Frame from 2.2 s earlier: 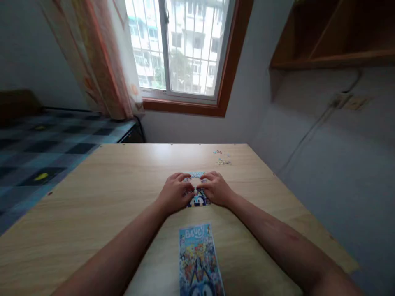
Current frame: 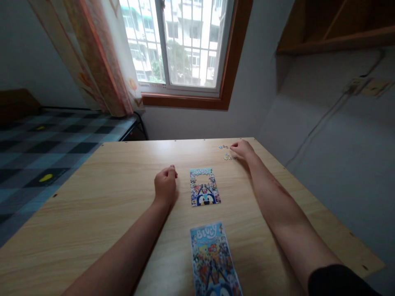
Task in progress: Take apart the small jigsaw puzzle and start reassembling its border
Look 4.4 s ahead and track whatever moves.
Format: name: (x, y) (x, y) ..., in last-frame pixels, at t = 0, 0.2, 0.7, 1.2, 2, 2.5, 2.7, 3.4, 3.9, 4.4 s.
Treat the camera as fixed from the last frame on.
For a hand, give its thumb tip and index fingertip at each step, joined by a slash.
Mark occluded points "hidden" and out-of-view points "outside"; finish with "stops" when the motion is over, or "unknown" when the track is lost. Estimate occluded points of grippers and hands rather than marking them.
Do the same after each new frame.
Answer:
light blue jigsaw piece: (227, 155) (227, 155) (226, 157) (206, 164) (200, 171) (195, 176) stops
left hand: (173, 166)/(175, 177) (174, 166)/(177, 178) (174, 165)/(177, 178) (178, 168)/(178, 181) (192, 177)/(192, 174) (194, 181)/(193, 178) stops
right hand: (232, 148)/(232, 147) (228, 153)/(229, 152) (227, 157)/(227, 156) (211, 164)/(208, 163) (203, 173)/(201, 172) (201, 174)/(196, 175) (201, 175)/(196, 175) (201, 176)/(197, 175) (199, 176)/(195, 171) (199, 175)/(195, 171)

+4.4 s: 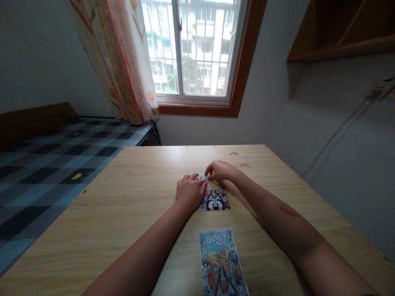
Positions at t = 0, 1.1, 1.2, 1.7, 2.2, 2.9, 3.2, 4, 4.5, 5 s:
right hand: (209, 179)/(206, 176) (213, 179)/(205, 176) (213, 179)/(205, 175) (213, 180)/(205, 176) (211, 174)/(206, 171) (211, 183)/(207, 184) (211, 183)/(207, 183) (208, 183)/(207, 181) (207, 183)/(207, 184) (213, 176)/(211, 178)

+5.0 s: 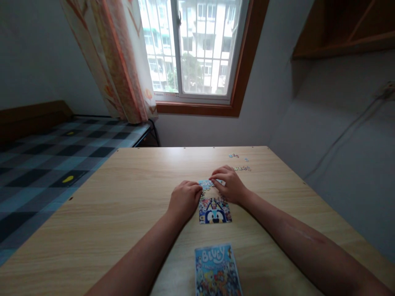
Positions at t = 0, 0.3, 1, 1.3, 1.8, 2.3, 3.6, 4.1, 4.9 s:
light blue jigsaw piece: (231, 156) (231, 156) (231, 156) (231, 156) (231, 156) (231, 156) (231, 156) (231, 155) (221, 161)
small blue jigsaw piece: (247, 160) (247, 160) (247, 160) (247, 159) (251, 163) (255, 166) hidden hidden hidden
left hand: (201, 191)/(203, 192) (201, 189)/(203, 185) (202, 188)/(204, 183) (200, 186)/(201, 180) (198, 184)/(199, 179) (199, 183)/(200, 179) (191, 180)/(195, 179) (191, 181)/(194, 179) (195, 185)/(199, 183)
right hand: (211, 182)/(210, 184) (214, 185)/(211, 186) (256, 158)/(251, 152) (250, 162)/(247, 159) (253, 163)/(250, 158) (258, 164)/(254, 162) (253, 160)/(250, 156) (232, 157)/(230, 153) (221, 164)/(222, 162)

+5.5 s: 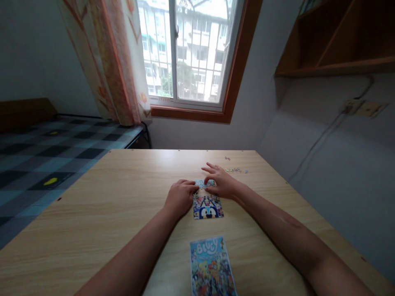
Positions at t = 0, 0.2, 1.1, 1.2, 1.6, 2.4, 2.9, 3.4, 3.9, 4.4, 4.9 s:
small blue jigsaw piece: (246, 172) (246, 172) (246, 171) (246, 171) (246, 171) (247, 172) (221, 176) (205, 184) stops
left hand: (192, 190)/(201, 188) (192, 191)/(201, 188) (192, 189)/(200, 188) (192, 189)/(200, 187) (183, 180)/(188, 176) (184, 180)/(188, 176) (197, 185)/(199, 181) (202, 189)/(203, 184) (199, 187)/(198, 186) (198, 186)/(199, 184) (199, 187)/(201, 184)
right hand: (207, 190)/(206, 186) (207, 190)/(204, 184) (220, 165)/(216, 163) (231, 158)/(227, 156) (248, 174)/(244, 169) (247, 177)/(247, 175) (221, 178)/(221, 176) (205, 187)/(200, 181) (202, 187)/(203, 187) (203, 185)/(202, 184) (203, 185)/(202, 180)

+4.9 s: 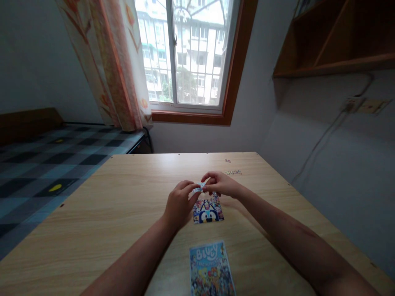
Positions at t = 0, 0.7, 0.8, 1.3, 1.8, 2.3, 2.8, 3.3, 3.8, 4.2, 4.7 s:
small blue jigsaw piece: (202, 187) (202, 186) (206, 186) (210, 190) (211, 190) (210, 189) (210, 189) hidden hidden hidden hidden
left hand: (199, 191)/(201, 188) (198, 190)/(199, 186) (198, 190)/(199, 184) (198, 194)/(203, 194) (198, 194)/(203, 194) (198, 195)/(203, 193) (197, 192)/(202, 191) (179, 179)/(183, 177) (170, 174)/(180, 176) (168, 175)/(179, 176) (174, 179)/(180, 190)
right hand: (202, 189)/(202, 183) (205, 188)/(202, 190) (207, 188)/(205, 189) (213, 191)/(209, 192) (213, 191)/(209, 193) (216, 185)/(211, 187) (220, 184)/(211, 187) (251, 163)/(248, 157) (245, 166)/(242, 159) (243, 165)/(240, 161) (239, 164)/(236, 160)

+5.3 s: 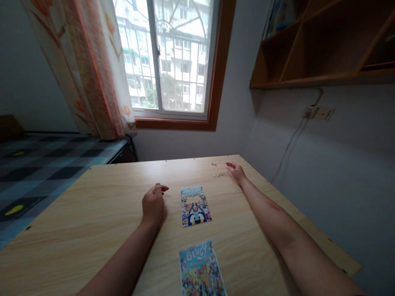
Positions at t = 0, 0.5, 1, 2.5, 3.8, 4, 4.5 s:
multicolored jigsaw piece: (215, 176) (215, 176) (215, 176) (216, 180) (192, 193) stops
left hand: (159, 183)/(167, 190) (158, 185)/(163, 183) (162, 185)/(166, 185) (164, 186)/(168, 185) (188, 198)/(192, 193) stops
right hand: (227, 167)/(225, 163) (225, 168)/(223, 165) (222, 168)/(220, 165) (215, 181)/(216, 180) (192, 195)/(186, 187) (194, 196)/(187, 186) (191, 193)/(187, 187)

